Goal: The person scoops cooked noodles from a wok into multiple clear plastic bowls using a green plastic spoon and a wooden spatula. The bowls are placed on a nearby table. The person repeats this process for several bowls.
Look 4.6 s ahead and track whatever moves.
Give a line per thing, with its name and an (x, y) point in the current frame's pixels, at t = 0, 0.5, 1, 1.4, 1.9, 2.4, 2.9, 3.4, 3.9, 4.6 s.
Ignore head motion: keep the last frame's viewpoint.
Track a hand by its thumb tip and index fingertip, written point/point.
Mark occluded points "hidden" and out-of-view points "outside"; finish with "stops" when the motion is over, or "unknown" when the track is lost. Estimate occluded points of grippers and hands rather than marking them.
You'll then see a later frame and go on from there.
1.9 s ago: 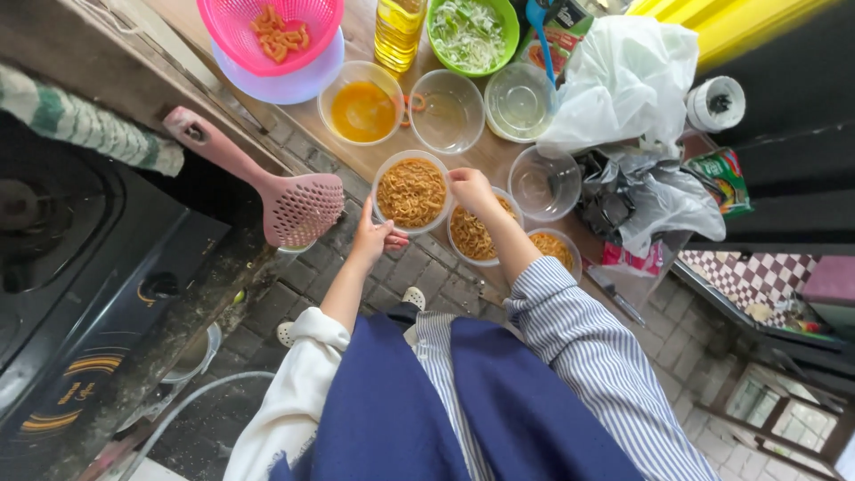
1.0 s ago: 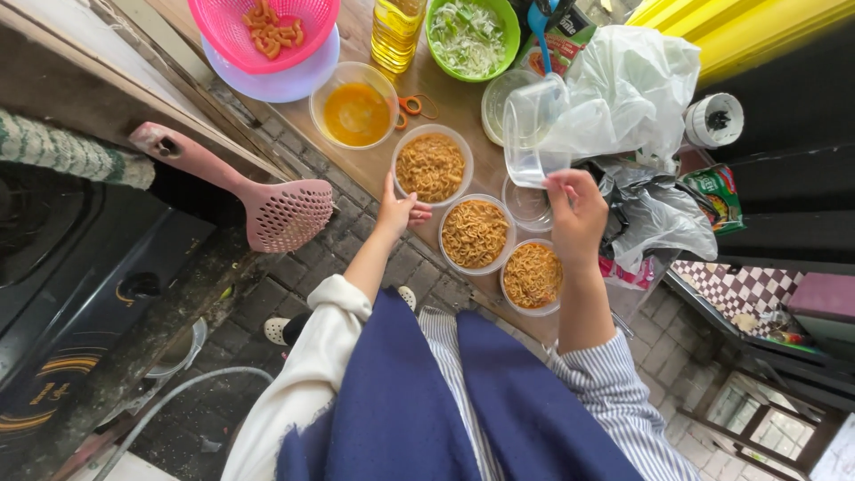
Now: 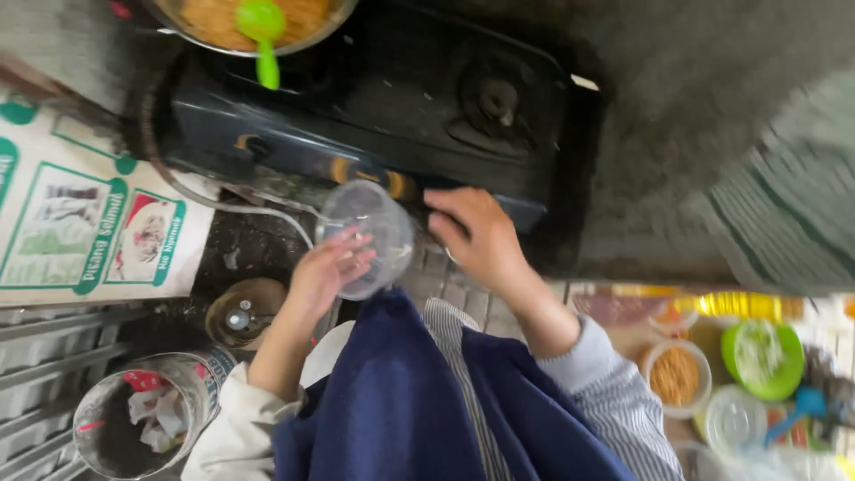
clear plastic bowl: (365, 239) (82, 69) (116, 29) (121, 26) (132, 31) (126, 28) (121, 28) (105, 20) outside outside
green plastic spoon: (263, 36) outside (251, 2) outside outside outside (240, 6) outside outside outside
left hand: (344, 245)/(354, 229) (48, 68)/(76, 47) (66, 29)/(103, 9) (68, 30)/(107, 14) (74, 34)/(109, 15) (69, 30)/(107, 12) (66, 29)/(102, 13) (20, 30)/(76, 28) outside/(82, 7) outside
right hand: (431, 222)/(425, 200) (300, 66)/(296, 45) (297, 58)/(306, 51) (271, 22)/(273, 20) outside outside (303, 36)/(303, 37) (286, 4)/(285, 2) outside outside

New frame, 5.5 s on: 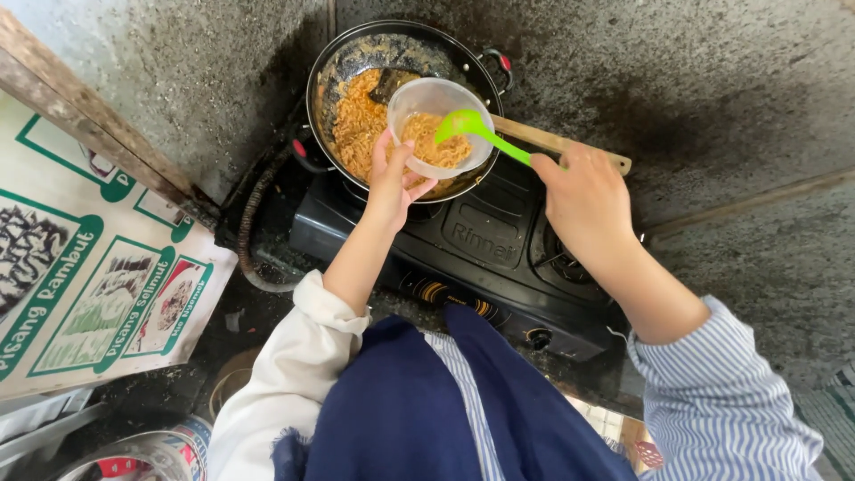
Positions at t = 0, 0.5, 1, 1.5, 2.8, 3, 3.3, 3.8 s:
clear plastic bowl: (440, 127) (412, 134) (286, 178) (275, 200) (301, 168) (312, 147) (332, 116) (412, 96)
green plastic spoon: (481, 132) (520, 111) (427, 171) (407, 143) (442, 140) (463, 120) (493, 71) (483, 55)
left hand: (411, 139)/(389, 129) (389, 153)/(358, 138) (276, 219)/(241, 205) (263, 241)/(236, 227) (281, 198)/(277, 190) (294, 178)/(282, 173) (320, 141)/(308, 137) (392, 109)/(387, 129)
right hand: (557, 168)/(539, 161) (579, 163)/(571, 144) (446, 193)/(451, 190) (431, 154)/(430, 148) (482, 147)/(478, 139) (513, 125)/(508, 115) (556, 78)/(547, 79) (548, 54)/(543, 53)

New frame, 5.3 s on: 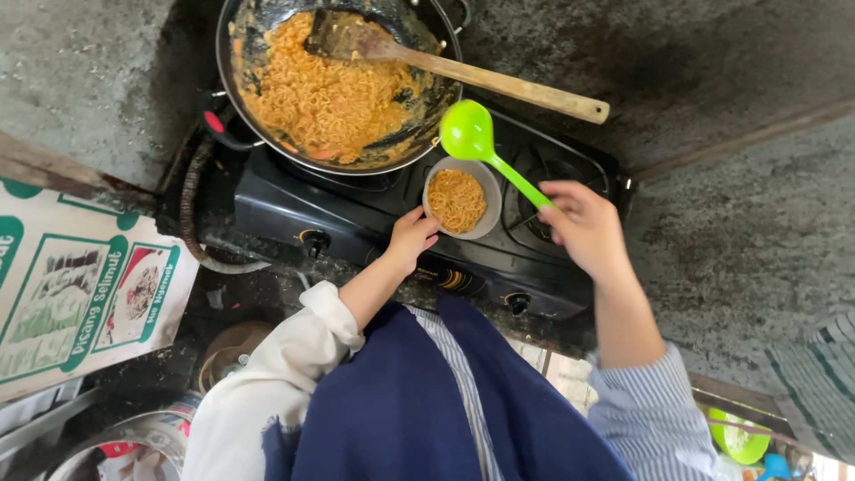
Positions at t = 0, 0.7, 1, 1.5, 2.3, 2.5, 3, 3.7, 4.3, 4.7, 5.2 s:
green plastic spoon: (490, 155) (339, 142) (345, 122) (410, 65) (487, 81) (553, 118) (494, 198) (497, 194) (401, 136) (426, 59) (396, 70)
wooden spatula: (454, 71) (454, 71) (454, 71) (454, 71) (454, 71) (454, 71) (454, 71) (454, 71) (456, 89) outside (155, 34)
left hand: (444, 222)/(423, 208) (205, 167)/(184, 146) (187, 190)/(173, 164) (166, 201)/(163, 177) (195, 204)/(192, 179) (201, 199)/(198, 176) (228, 188)/(223, 166) (345, 164)/(344, 145) (563, 115)/(574, 107) outside (109, 8)/outside
right hand: (546, 211)/(543, 188) (364, 160)/(364, 150) (384, 137)/(378, 123) (484, 84)/(473, 73) (577, 108)/(561, 94) (644, 148)/(636, 136) (540, 250)/(525, 234) (537, 251)/(535, 234) (456, 173)/(451, 159) (456, 112)/(456, 89) (445, 129)/(435, 91)

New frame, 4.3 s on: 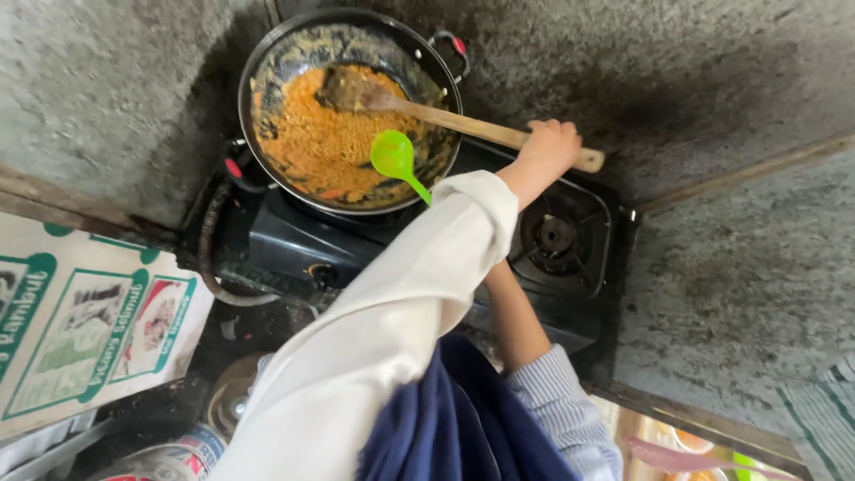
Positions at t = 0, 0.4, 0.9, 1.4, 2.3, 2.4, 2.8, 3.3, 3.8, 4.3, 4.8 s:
green plastic spoon: (402, 167) (425, 95) (397, 106) (363, 129) (452, 98) (449, 112) (457, 111) (524, 203) (495, 233) (491, 228) (507, 211)
wooden spatula: (457, 122) outside (179, 88) (159, 119) (197, 128) (198, 129) (201, 132) (212, 133) (227, 132) (228, 134) (211, 130)
left hand: (560, 144)/(570, 137) outside (131, 68)/(107, 58) (108, 109)/(86, 109) (143, 133)/(120, 134) (144, 137)/(118, 140) (147, 142)/(124, 144) (171, 135)/(149, 138) (196, 135)/(176, 139) (202, 135)/(181, 142) (177, 141)/(151, 147)
right hand: (455, 201)/(450, 187) (455, 144)/(455, 122) (444, 160)/(434, 124) (400, 144)/(393, 145) (520, 120)/(509, 116) (513, 131)/(502, 127) (527, 134)/(512, 126) (589, 233)/(579, 227) (545, 299)/(530, 277) (525, 297)/(518, 276) (542, 280)/(540, 261)

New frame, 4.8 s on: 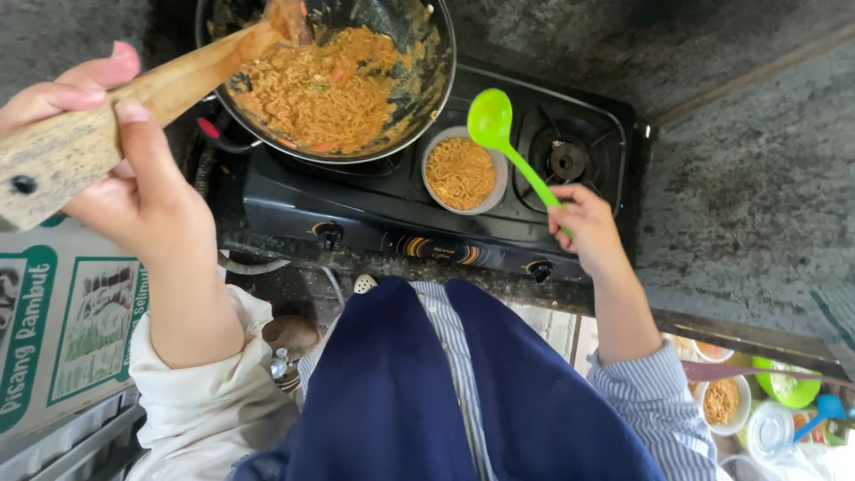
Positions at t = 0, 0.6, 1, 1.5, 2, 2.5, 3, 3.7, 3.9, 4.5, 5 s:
green plastic spoon: (508, 147) (355, 58) (361, 89) (401, 25) (448, 40) (516, 145) (490, 178) (490, 171) (480, 177) (501, 177) (381, 83)
wooden spatula: (167, 91) (104, 132) (60, 134) (71, 135) (112, 131) (137, 118) (174, 108) (206, 100) (203, 96) (205, 93) (128, 115)
left hand: (121, 104)/(89, 113) (74, 167)/(44, 180) (33, 180)/(2, 192) (41, 167)/(11, 178) (82, 152)/(57, 164) (103, 133)/(66, 144) (125, 130)/(99, 142) (150, 123)/(132, 131) (148, 119)/(128, 129) (153, 117)/(121, 117) (83, 153)/(40, 163)
right hand: (551, 215)/(547, 197) (403, 103)/(400, 90) (415, 92)/(410, 99) (480, 31)/(470, 39) (524, 50)/(516, 51) (581, 165)/(573, 170) (529, 236)/(525, 224) (516, 240)/(515, 226) (512, 245)/(509, 231) (523, 238)/(526, 228) (442, 116)/(424, 110)

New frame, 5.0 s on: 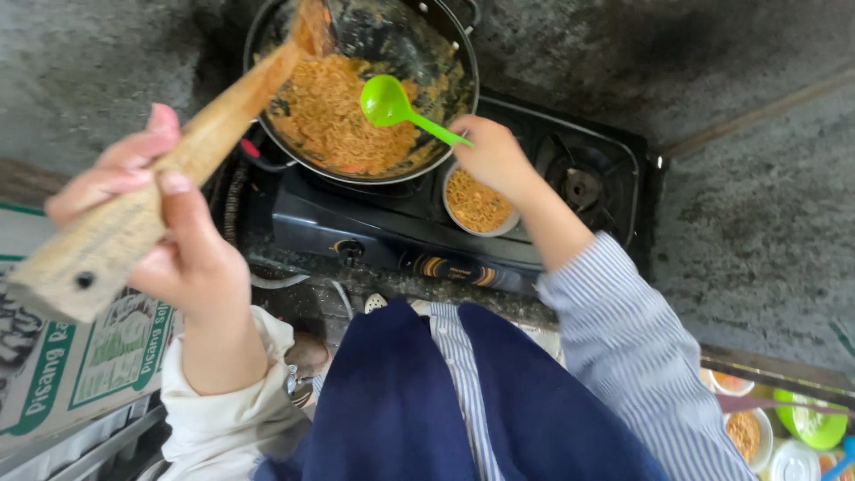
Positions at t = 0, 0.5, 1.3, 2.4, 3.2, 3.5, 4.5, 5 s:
green plastic spoon: (407, 114) (353, 135) (421, 121) (533, 199) (492, 222) (496, 221) (442, 103) (391, 61)
wooden spatula: (207, 139) (171, 163) (209, 154) (247, 143) (262, 150) (264, 152) (243, 152) (205, 138)
left hand: (166, 170)/(136, 177) (143, 211)/(117, 220) (166, 193)/(147, 210) (206, 167)/(187, 177) (217, 174)/(197, 187) (219, 176)/(201, 189) (221, 170)/(198, 175) (184, 185)/(162, 189)
right hand: (464, 145)/(447, 139) (392, 138)/(388, 144) (467, 128)/(461, 139) (573, 227)/(575, 223) (536, 250)/(536, 258) (542, 251)/(544, 258) (495, 141)/(492, 125) (431, 105)/(430, 91)

